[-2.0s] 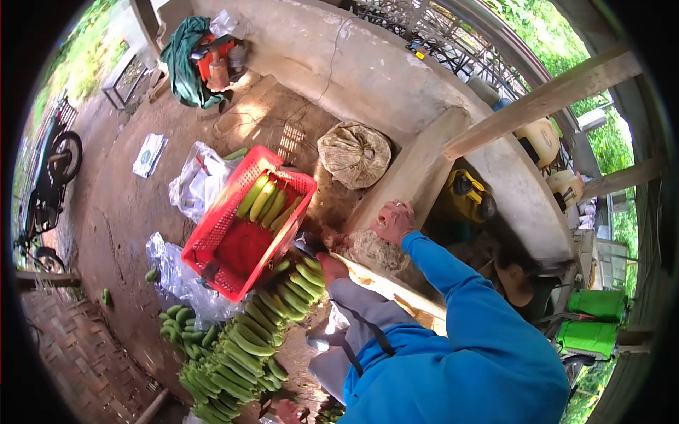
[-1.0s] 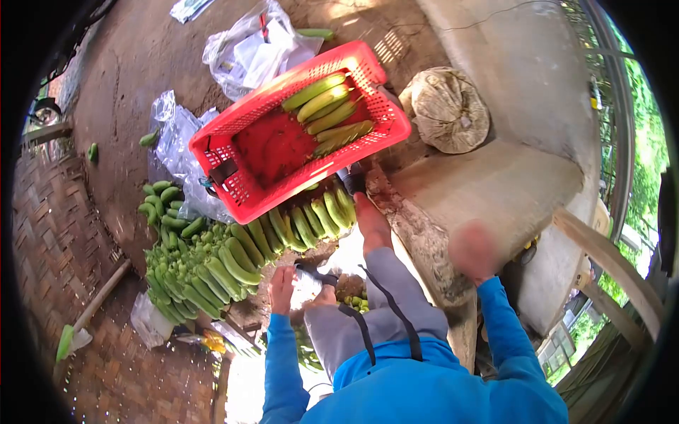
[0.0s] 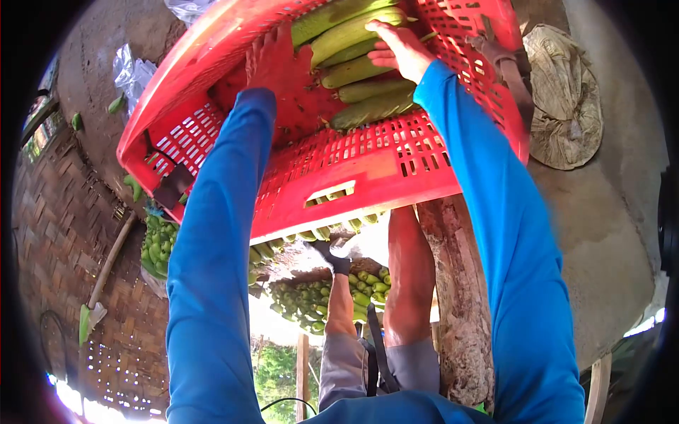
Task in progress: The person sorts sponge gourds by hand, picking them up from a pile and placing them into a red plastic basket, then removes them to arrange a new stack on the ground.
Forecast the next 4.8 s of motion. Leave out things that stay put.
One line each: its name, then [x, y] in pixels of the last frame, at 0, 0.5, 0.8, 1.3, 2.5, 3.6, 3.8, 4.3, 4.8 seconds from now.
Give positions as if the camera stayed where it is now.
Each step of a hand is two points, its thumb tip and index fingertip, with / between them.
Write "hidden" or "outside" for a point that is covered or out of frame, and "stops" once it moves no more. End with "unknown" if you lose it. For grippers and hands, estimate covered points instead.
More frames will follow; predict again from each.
long green sponge gourd: [350, 34] [350, 34] [356, 40] [342, 39] [266, 333] [322, 343] [305, 342] [291, 333] [291, 333]
pale green sponge gourd: [350, 52] [358, 53] [363, 53] [372, 54] [251, 345] [295, 339] [293, 336] [287, 332] [320, 342]
left hand: [311, 45]/[289, 21] [338, 52]/[297, 24] [342, 41]/[301, 26] [345, 64]/[328, 69] [264, 341]/[277, 336] [319, 348]/[324, 337] [304, 348]/[304, 336] [292, 336]/[294, 326] [323, 341]/[328, 332]
right hand: [371, 21]/[376, 25] [383, 30]/[365, 46] [393, 31]/[364, 49] [384, 27]/[364, 44] [234, 319]/[256, 335] [296, 332]/[304, 326] [293, 329]/[300, 323] [287, 324]/[295, 319] [310, 337]/[321, 329]

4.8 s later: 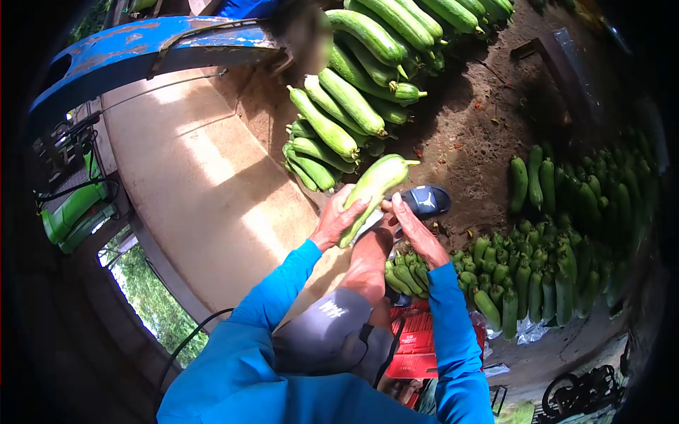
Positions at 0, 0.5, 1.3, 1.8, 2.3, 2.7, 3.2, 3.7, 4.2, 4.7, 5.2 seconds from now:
pale green sponge gourd: [370, 194] [320, 149] hidden hidden hidden hidden hidden hidden hidden hidden hidden
thick green sponge gourd: [416, 332] [416, 332] [416, 332] [416, 332] [416, 332] [418, 332] [426, 371] [433, 373] [438, 367] [440, 369] [436, 373]
green sponge gourd: hidden hidden hidden [421, 343] [421, 343] [423, 343] [431, 379] [426, 375] [430, 366] [432, 371] [428, 377]
slender green sponge gourd: [423, 337] [423, 337] [423, 337] [423, 337] [423, 337] [423, 337] [423, 337] [427, 337] [422, 325] [422, 316] [414, 355]
left hand: [365, 198]/[365, 190] [308, 147]/[309, 148] [415, 274]/[416, 266] [430, 365]/[434, 364] [436, 353]/[436, 352] [436, 352]/[437, 350] [432, 369]/[432, 358] [441, 374]/[432, 368] [446, 371]/[436, 363] [452, 369]/[443, 365] [451, 368]/[443, 365]
right hand: [400, 197]/[385, 204] [441, 249]/[425, 251] [395, 318]/[403, 309] [411, 353]/[411, 352] [404, 325]/[415, 329] [403, 326]/[414, 330] [417, 366]/[423, 360] [420, 338]/[423, 340] [417, 331]/[418, 336] [414, 321]/[415, 322] [411, 362]/[409, 352]

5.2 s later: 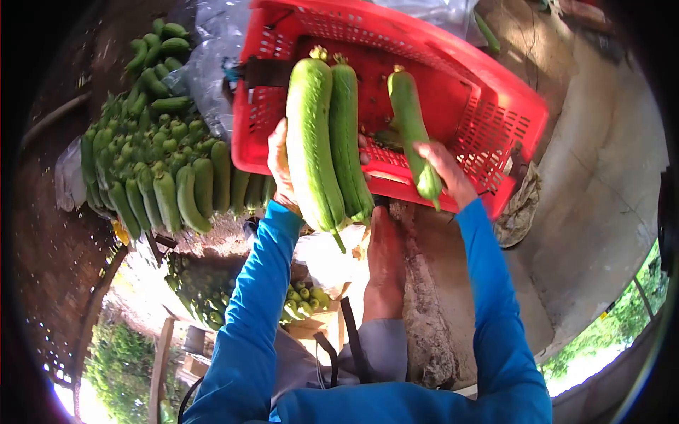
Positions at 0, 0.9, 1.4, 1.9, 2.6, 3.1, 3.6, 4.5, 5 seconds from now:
thick green sponge gourd: [313, 143] [188, 334] [281, 352] [272, 333] [269, 325] stops
green sponge gourd: [348, 143] [179, 320] [276, 343] [271, 324] [269, 316] stops
slender green sponge gourd: [413, 132] [214, 328] hidden hidden hidden hidden hidden hidden hidden
light green sponge gourd: hidden hidden hidden hidden hidden hidden [409, 128] [403, 130] [391, 121]
left hand: [278, 123]/[316, 113] [191, 335]/[186, 325] [290, 355]/[286, 345] [272, 339]/[283, 327] [252, 311]/[269, 320] [226, 227]/[226, 230] [320, 135]/[312, 141] stops
right hand: [413, 145]/[407, 150] [194, 341]/[193, 327] [273, 351]/[271, 335] [272, 328]/[266, 320] [238, 279]/[242, 270] [325, 192]/[332, 182] [428, 161]/[435, 135] [415, 155]/[422, 137] [406, 149]/[409, 151]

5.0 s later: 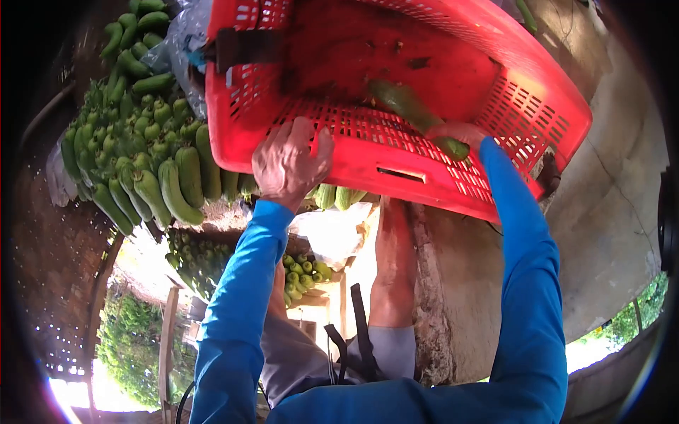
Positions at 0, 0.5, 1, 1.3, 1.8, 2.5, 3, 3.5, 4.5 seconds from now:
red plastic basket: [387, 101] [387, 101] [387, 101] [387, 101] [387, 101] [387, 101] [387, 101] [387, 101] [408, 75]
large green sponge gourd: [417, 117] [354, 210] [182, 282] [185, 297] [188, 304] [196, 299] [192, 296] [192, 296] hidden
light green sponge gourd: [408, 100] [242, 311] [177, 315] [185, 322] [240, 330] [256, 326] [249, 315] [243, 314] hidden
left hand: [322, 129]/[308, 135] [254, 167]/[311, 174] [172, 297]/[180, 276] [193, 305]/[195, 293] [250, 326]/[251, 316] [266, 323]/[270, 313] [256, 310]/[264, 309] [233, 289]/[239, 288] [260, 293]/[269, 289]
right hand: [425, 134]/[426, 133] [384, 310]/[315, 234] [198, 307]/[215, 282] [188, 316]/[194, 299] [191, 304]/[184, 296] [197, 298]/[188, 294] [193, 270]/[188, 264] [236, 286]/[241, 275] [381, 185]/[405, 162]

